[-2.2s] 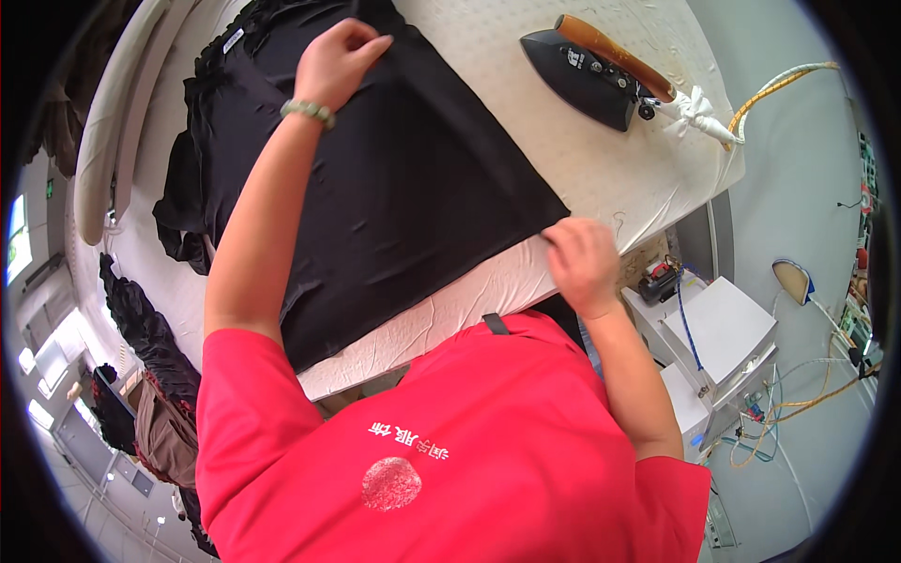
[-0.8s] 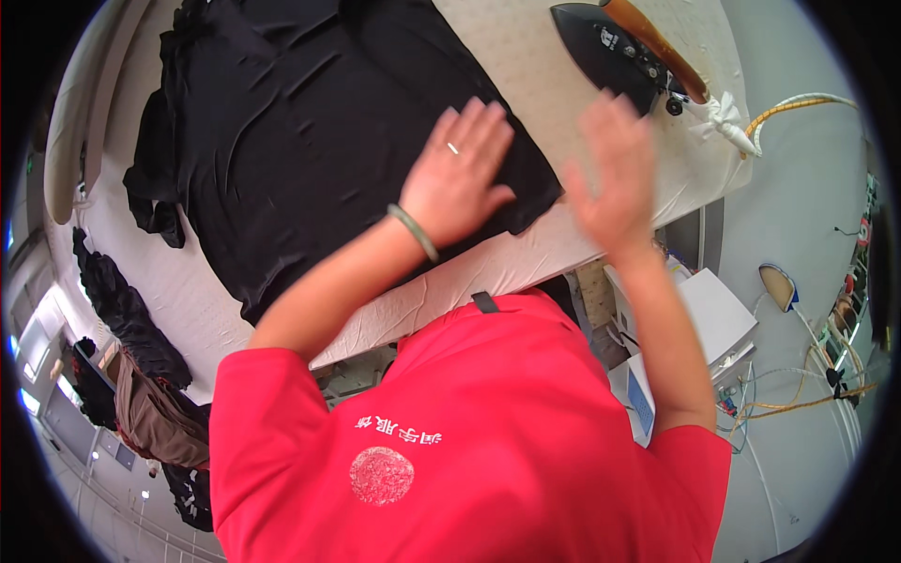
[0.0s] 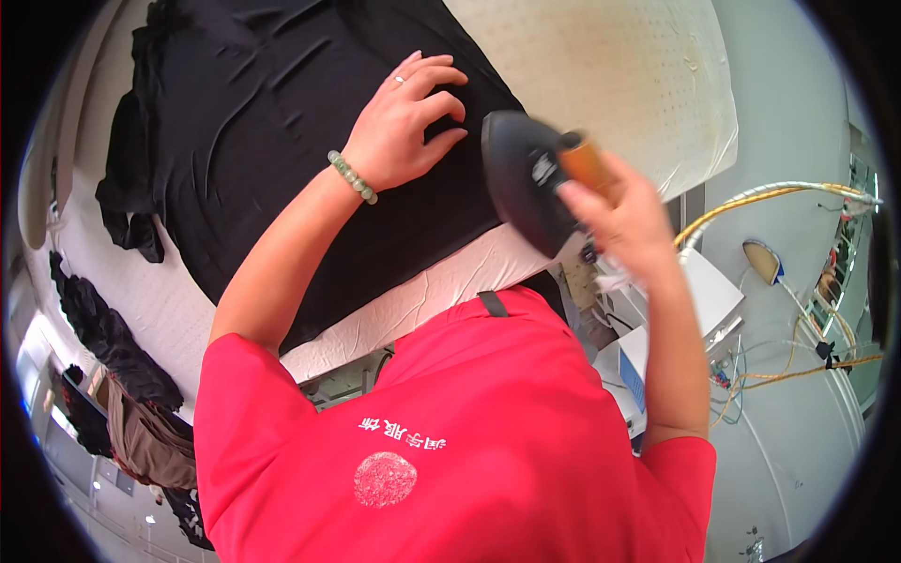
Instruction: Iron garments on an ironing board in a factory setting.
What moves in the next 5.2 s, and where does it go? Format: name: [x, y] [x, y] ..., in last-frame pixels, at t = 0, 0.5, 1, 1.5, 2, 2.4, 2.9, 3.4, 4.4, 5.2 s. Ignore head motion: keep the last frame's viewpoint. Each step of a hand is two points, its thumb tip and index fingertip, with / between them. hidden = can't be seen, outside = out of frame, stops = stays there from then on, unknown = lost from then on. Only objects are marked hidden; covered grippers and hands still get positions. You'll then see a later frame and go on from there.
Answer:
steam iron with wooden handle: [546, 180] [500, 177] [517, 196] [442, 122] [473, 200] [458, 202] [411, 180] [388, 137] [490, 166] [570, 231]
left hand: [453, 131]/[463, 111] [431, 70]/[446, 31] [357, 10]/outside [339, 1]/[321, 0] [435, 110]/[453, 103] [429, 118]/[465, 118] [366, 29]/outside [353, 30]/outside [352, 28]/outside [351, 22]/outside
right hand: [566, 185]/[579, 161] [496, 195]/[545, 166] [520, 216]/[558, 181] [451, 140]/[509, 100] [468, 242]/[518, 189] [440, 251]/[495, 189] [395, 231]/[456, 171] [372, 180]/[438, 136] [491, 200]/[538, 176] [575, 241]/[598, 211]

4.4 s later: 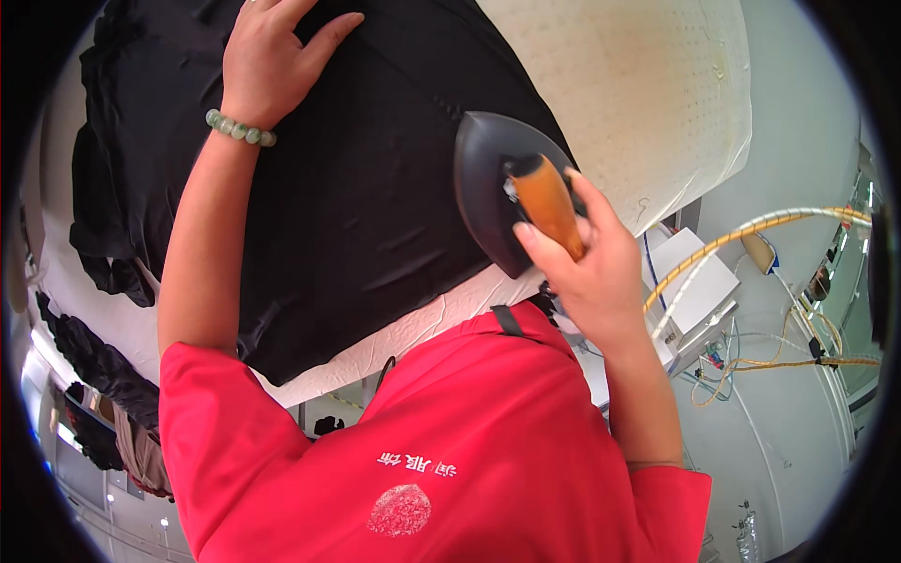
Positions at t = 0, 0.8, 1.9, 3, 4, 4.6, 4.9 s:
black short-sleeved shirt: [310, 148] [310, 148] [323, 175] [344, 61] [397, 21] stops
steam iron with wooden handle: [521, 193] [593, 250] [692, 38] [692, 38] [692, 38] [674, 38] [643, 69]
left hand: [350, 21]/outside [348, 13]/outside [535, 201]/[517, 207] unknown
right hand: [525, 237]/[567, 198] [599, 263]/[621, 228] [539, 77]/[504, 74] [576, 152]/[567, 159] [565, 121]/[562, 137] [683, 44]/[695, 18] [651, 86]/[654, 42]

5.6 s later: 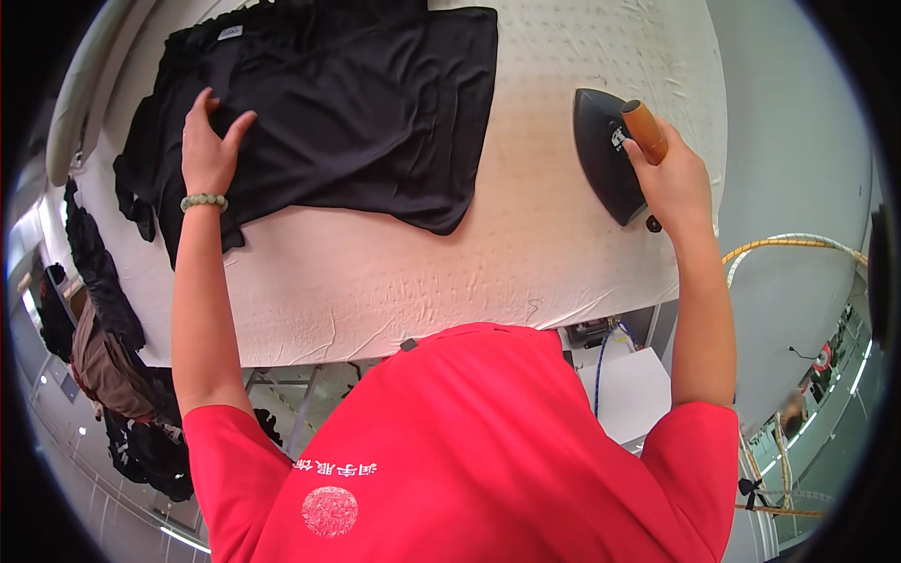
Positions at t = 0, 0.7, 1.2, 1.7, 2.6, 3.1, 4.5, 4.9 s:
black short-sleeved shirt: [324, 113] [266, 130] [256, 173] [254, 160] [195, 221] [215, 215] [202, 212] [200, 202]
steam iron with wooden handle: [619, 152] [500, 121] [636, 121] stops
left hand: [239, 110]/[213, 90] [207, 194]/[195, 196] [339, 333]/[324, 325] [213, 222]/[213, 220] [219, 314]/[224, 310] [227, 303]/[233, 299] [201, 219]/[212, 222] [165, 170]/[177, 168]
right hand: [629, 142]/[654, 120] [501, 116]/[523, 91] [528, 157]/[543, 106] [407, 174]/[423, 164] [277, 306]/[275, 291] [283, 337]/[284, 335] [281, 377]/[280, 371] [315, 387]/[310, 382]

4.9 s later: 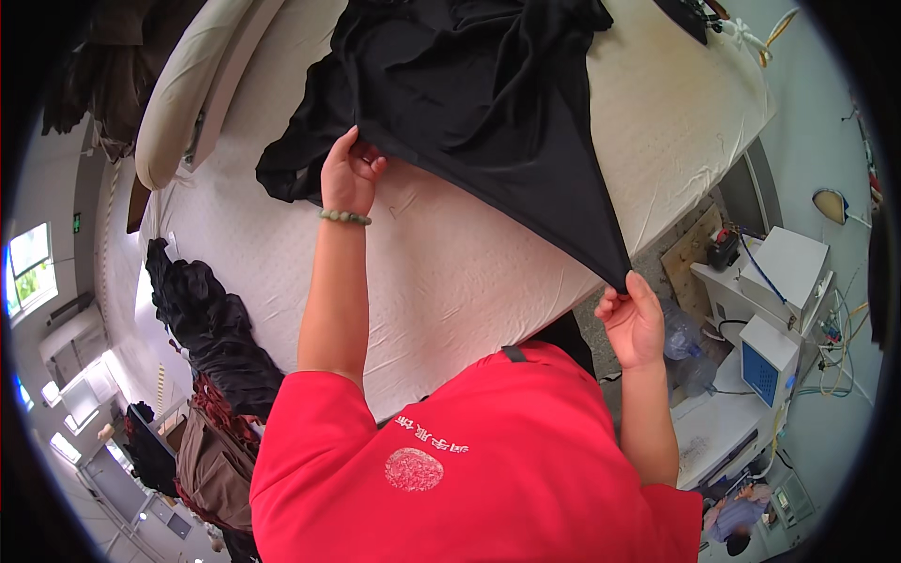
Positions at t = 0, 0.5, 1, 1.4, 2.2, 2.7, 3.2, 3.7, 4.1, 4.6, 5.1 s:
black short-sleeved shirt: [465, 91] [460, 77] [477, 80] [465, 106] [451, 95] [456, 107] [474, 116] [477, 114] [487, 109] [507, 104] [493, 96]
left hand: [351, 126]/[364, 127] [348, 89]/[355, 88] [363, 120]/[347, 125] [359, 134]/[343, 144] [359, 145]/[343, 156] [356, 138]/[340, 149] [352, 136]/[335, 145] [468, 200]/[445, 167] [497, 215]/[433, 155] [525, 258]/[506, 264] [536, 257]/[544, 264]
right hand: [633, 272]/[623, 274] [626, 217]/[615, 224] [575, 252]/[574, 269] [558, 266]/[565, 284] [435, 118]/[408, 100] [530, 125]/[518, 94] [539, 283]/[528, 256] [538, 293]/[529, 264] [575, 119]/[568, 90] [604, 131]/[580, 121] [595, 89]/[587, 90]

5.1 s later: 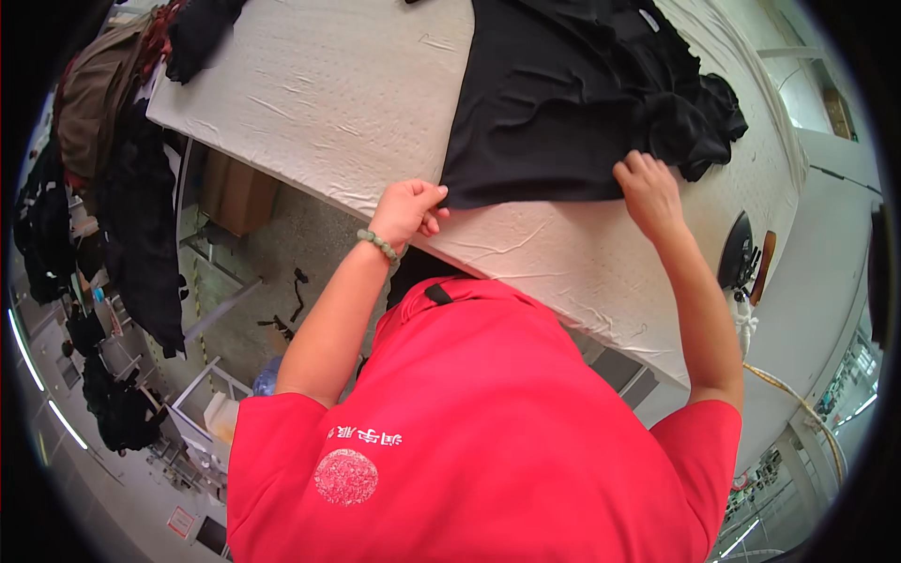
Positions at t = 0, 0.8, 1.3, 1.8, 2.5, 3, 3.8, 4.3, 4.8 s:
steam iron with wooden handle: [743, 256] [743, 256] [743, 256] [743, 256] [743, 256] [743, 256] [679, 271] [458, 206] [461, 88]
left hand: [444, 188]/[442, 200] [444, 216]/[429, 213] [437, 209]/[431, 211] [438, 204]/[428, 206] [437, 206]/[424, 186] [428, 204]/[455, 138] [430, 204]/[458, 134] [455, 14]/[455, 3] outside
right hand: [629, 183]/[624, 176] [490, 213]/[487, 199] [452, 216]/[457, 217] [475, 190]/[474, 171] [454, 177]/[468, 130] [593, 229]/[608, 188] [692, 262]/[703, 271] [456, 215]/[501, 209] [459, 77]/[483, 99]

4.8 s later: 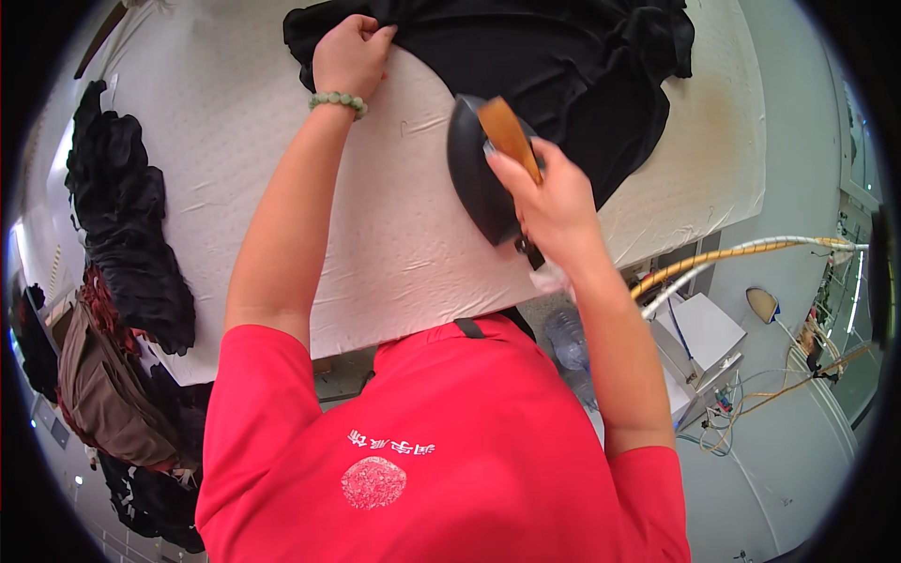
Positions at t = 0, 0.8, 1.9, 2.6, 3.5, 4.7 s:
black short-sleeved shirt: [542, 63] [537, 78] [545, 53] [542, 49] [569, 72] [558, 115]
steam iron with wooden handle: [493, 162] [605, 287] [689, 188] [637, 130] [729, 145] [709, 127]
left hand: [393, 30]/[376, 31] [386, 24]/[372, 29] [515, 233]/[512, 235] [522, 262]/[510, 259] [488, 333]/[495, 304] [470, 267]/[462, 271]
right hand: [492, 158]/[512, 152] [611, 292]/[634, 267] [693, 189]/[698, 173] [643, 130]/[639, 94] [659, 25]/[638, 17] [720, 129]/[730, 117]

